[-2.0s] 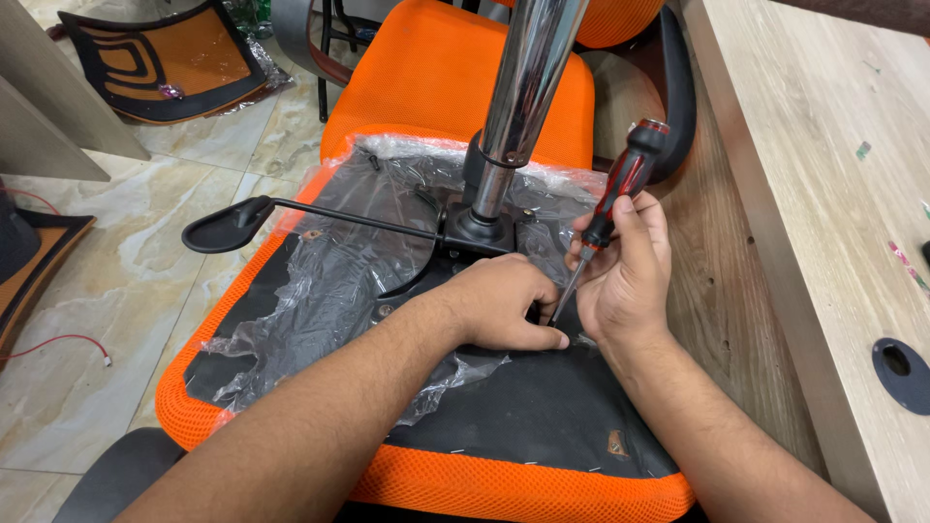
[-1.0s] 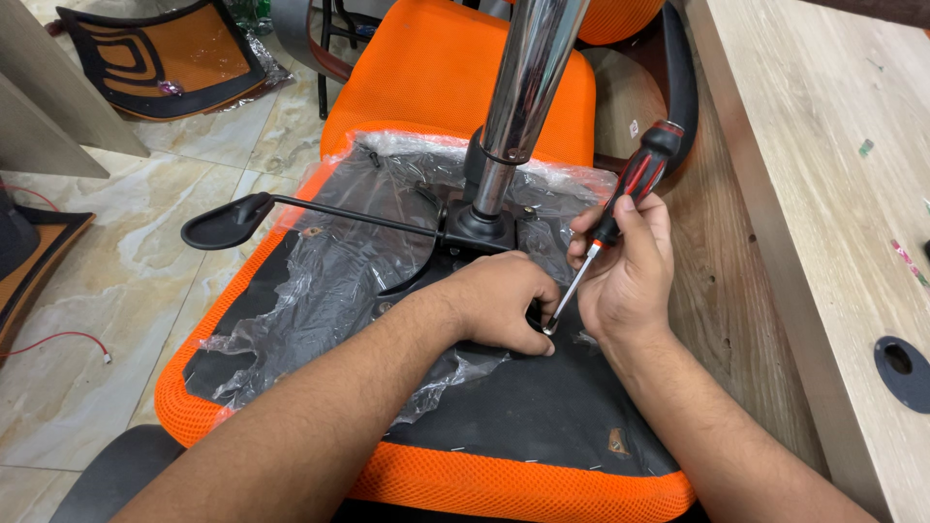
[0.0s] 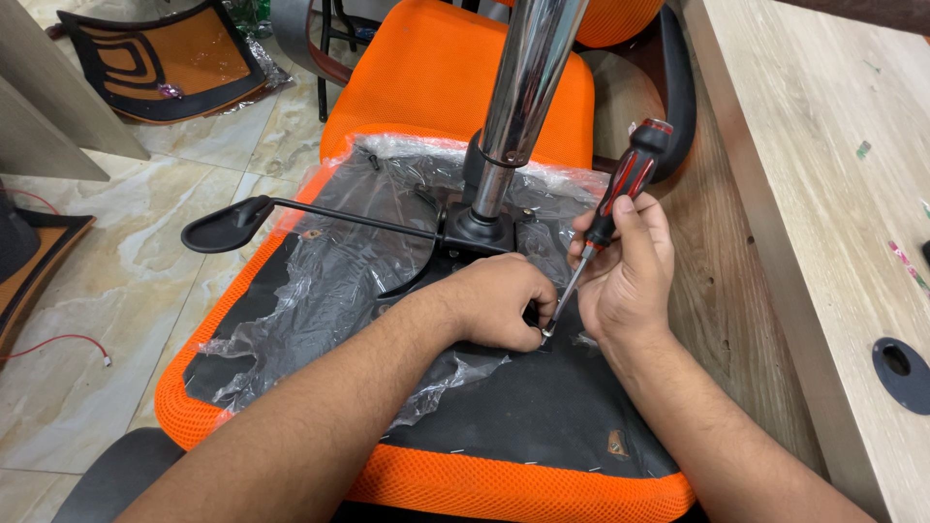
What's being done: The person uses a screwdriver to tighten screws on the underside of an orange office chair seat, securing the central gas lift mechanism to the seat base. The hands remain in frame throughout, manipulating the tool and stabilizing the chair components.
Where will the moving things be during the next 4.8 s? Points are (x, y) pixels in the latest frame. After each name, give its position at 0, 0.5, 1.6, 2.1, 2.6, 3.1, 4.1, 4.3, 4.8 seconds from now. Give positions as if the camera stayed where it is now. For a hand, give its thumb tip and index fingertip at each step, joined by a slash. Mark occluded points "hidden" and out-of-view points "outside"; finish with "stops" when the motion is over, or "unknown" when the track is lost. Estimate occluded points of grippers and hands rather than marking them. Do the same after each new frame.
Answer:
right hand: (628, 199)/(617, 202) (634, 198)/(609, 187) (620, 198)/(607, 195) (621, 199)/(608, 183) (615, 198)/(610, 195) (636, 196)/(593, 188) (637, 198)/(605, 193) (658, 200)/(617, 195) (642, 198)/(604, 192)

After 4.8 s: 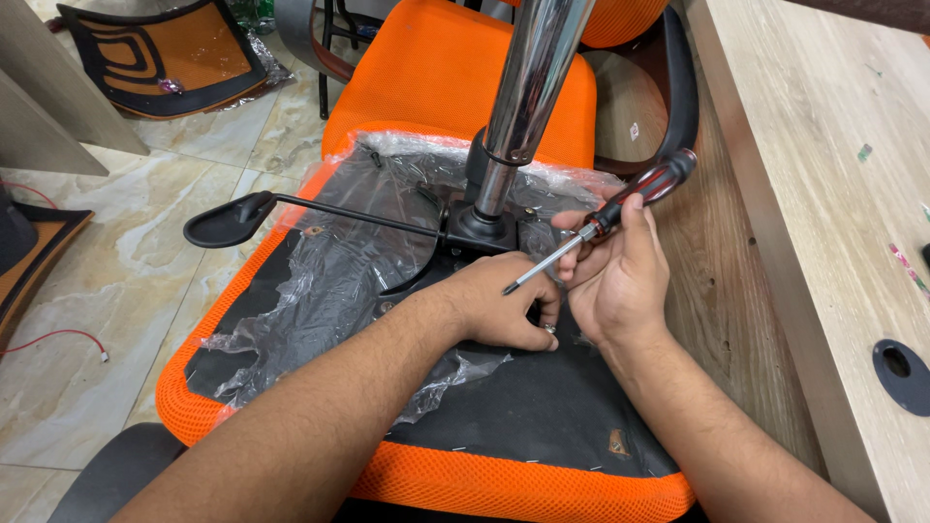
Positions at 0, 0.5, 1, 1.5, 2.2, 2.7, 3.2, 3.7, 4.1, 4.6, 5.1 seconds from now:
red and black screwdriver: (604, 219) (612, 220) (617, 219) (631, 230) (622, 224) (637, 229) (635, 227) (609, 218) (617, 225) (626, 234) (633, 237)
right hand: (644, 197)/(607, 192) (655, 200)/(616, 191) (659, 199)/(620, 191) (667, 201)/(626, 199) (646, 213)/(614, 193) (629, 207)/(632, 196) (621, 203)/(622, 210) (640, 202)/(600, 197) (655, 204)/(604, 196) (658, 202)/(621, 201) (634, 202)/(630, 204)

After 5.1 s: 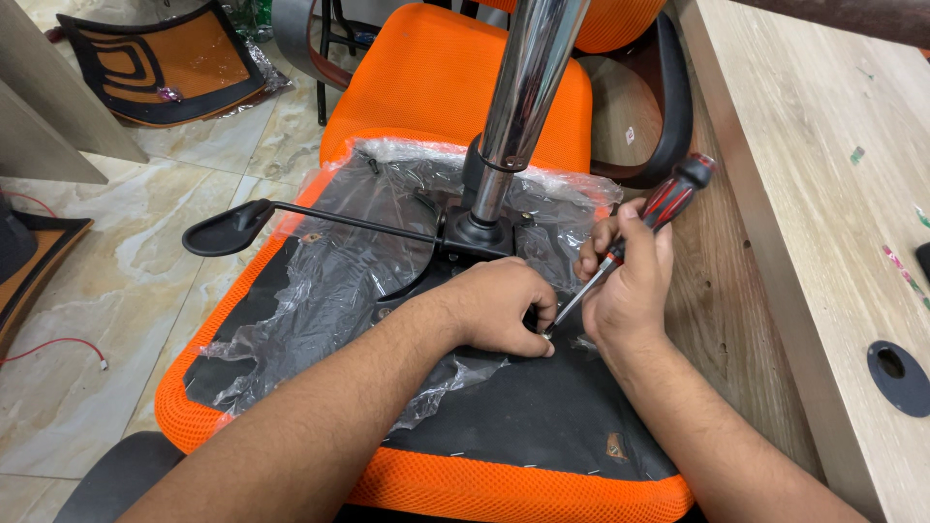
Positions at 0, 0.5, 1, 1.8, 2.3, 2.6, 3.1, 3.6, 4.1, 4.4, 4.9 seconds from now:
red and black screwdriver: (629, 241) (633, 238) (632, 235) (650, 240) (618, 244) (612, 242) (598, 233) (617, 239) (624, 241) (629, 241) (615, 242)
left hand: (545, 357)/(534, 333) (546, 357)/(533, 333) (549, 356)/(533, 332) (559, 354)/(551, 306) (553, 308)/(546, 290) (531, 290)/(544, 272) (527, 285)/(534, 268) (532, 291)/(536, 272) (531, 293)/(535, 275) (530, 295)/(539, 270) (542, 277)/(536, 267)
right hand: (630, 207)/(626, 208) (633, 204)/(631, 206) (606, 210)/(627, 209) (688, 224)/(662, 203) (628, 223)/(629, 204) (635, 223)/(620, 199) (617, 220)/(613, 205) (637, 218)/(634, 208) (636, 225)/(645, 206) (638, 224)/(648, 205) (619, 221)/(633, 204)

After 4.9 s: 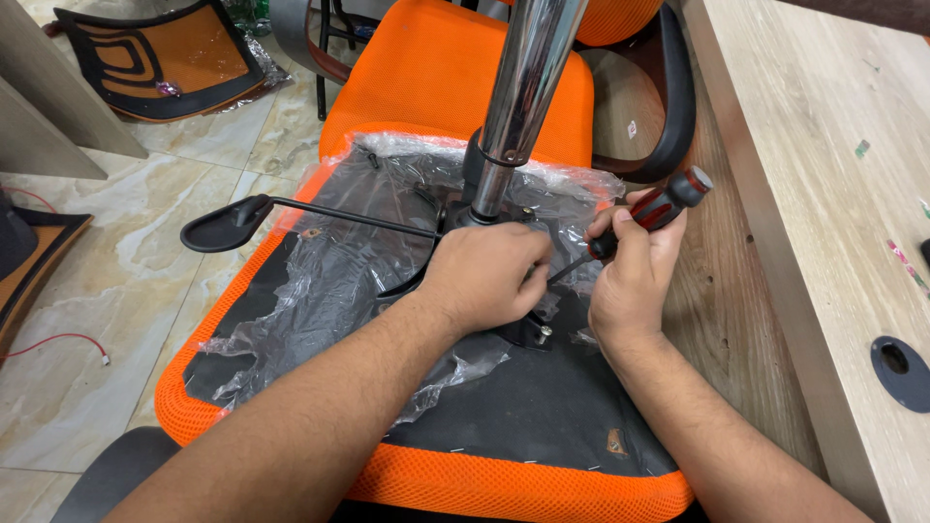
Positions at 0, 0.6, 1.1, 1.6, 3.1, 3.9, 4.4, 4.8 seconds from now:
red and black screwdriver: (616, 237) (616, 237) (616, 238) (615, 239) (637, 250) (622, 244) (609, 249) (618, 248)
left hand: (542, 272)/(536, 262) (424, 207)/(409, 192) (427, 208)/(404, 227) (423, 214)/(402, 230) (529, 306)/(522, 285) (526, 306)/(515, 289) stops
right hand: (621, 215)/(635, 198) (623, 215)/(632, 198) (624, 214)/(633, 198) (621, 217)/(632, 199) (652, 220)/(660, 199) (632, 215)/(646, 196) (610, 222)/(622, 201) (618, 228)/(644, 193)

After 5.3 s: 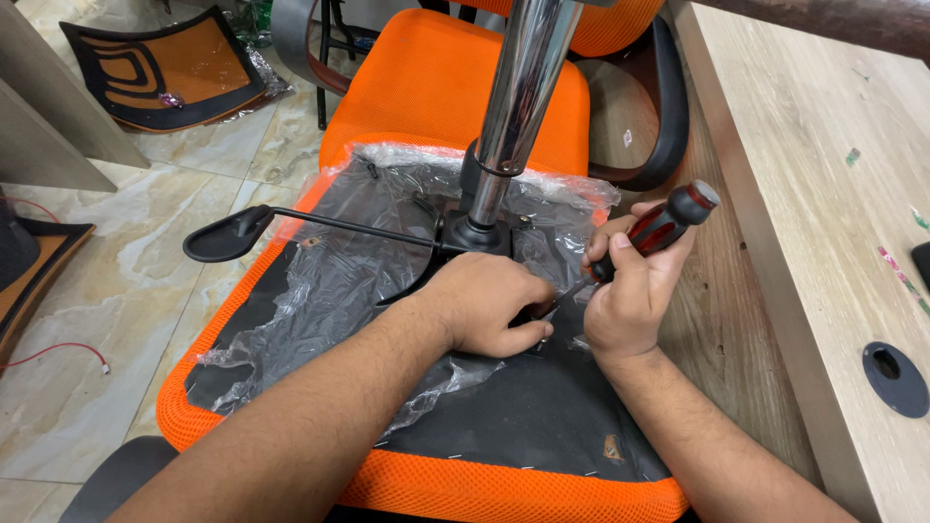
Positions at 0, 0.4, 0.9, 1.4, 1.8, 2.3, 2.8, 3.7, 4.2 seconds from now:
red and black screwdriver: (619, 257) (614, 258) (619, 260) (622, 261) (620, 262) (621, 262) (617, 258) (594, 248) (597, 242)
left hand: (542, 337)/(529, 318) (555, 360)/(525, 324) (561, 334)/(538, 294) (531, 320)/(558, 313) (531, 321)/(548, 322) (534, 311)/(537, 308) (526, 308)/(531, 307) (529, 298)/(531, 294) (528, 286)/(530, 283)
right hand: (619, 243)/(641, 206) (610, 244)/(627, 209) (617, 250)/(633, 211) (621, 249)/(638, 210) (620, 251)/(635, 211) (625, 248)/(638, 211) (620, 244)/(634, 209) (585, 229)/(613, 200) (588, 216)/(621, 207)

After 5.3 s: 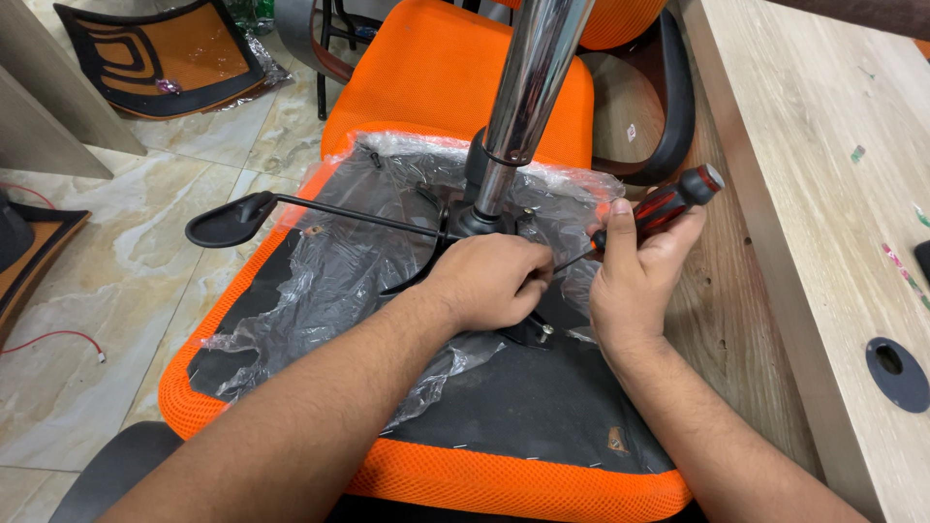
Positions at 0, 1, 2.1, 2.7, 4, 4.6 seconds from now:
red and black screwdriver: (620, 232) (639, 243) (616, 241) (616, 243) (595, 230) (590, 227)
left hand: (537, 290)/(536, 282) (528, 279)/(531, 265) (536, 272)/(536, 262) (535, 281)/(544, 272) (535, 305)/(529, 291) (542, 304)/(530, 289)
right hand: (620, 203)/(652, 193) (653, 221)/(675, 209) (619, 212)/(646, 194) (629, 208)/(641, 201) (607, 225)/(596, 205) (597, 226)/(579, 209)

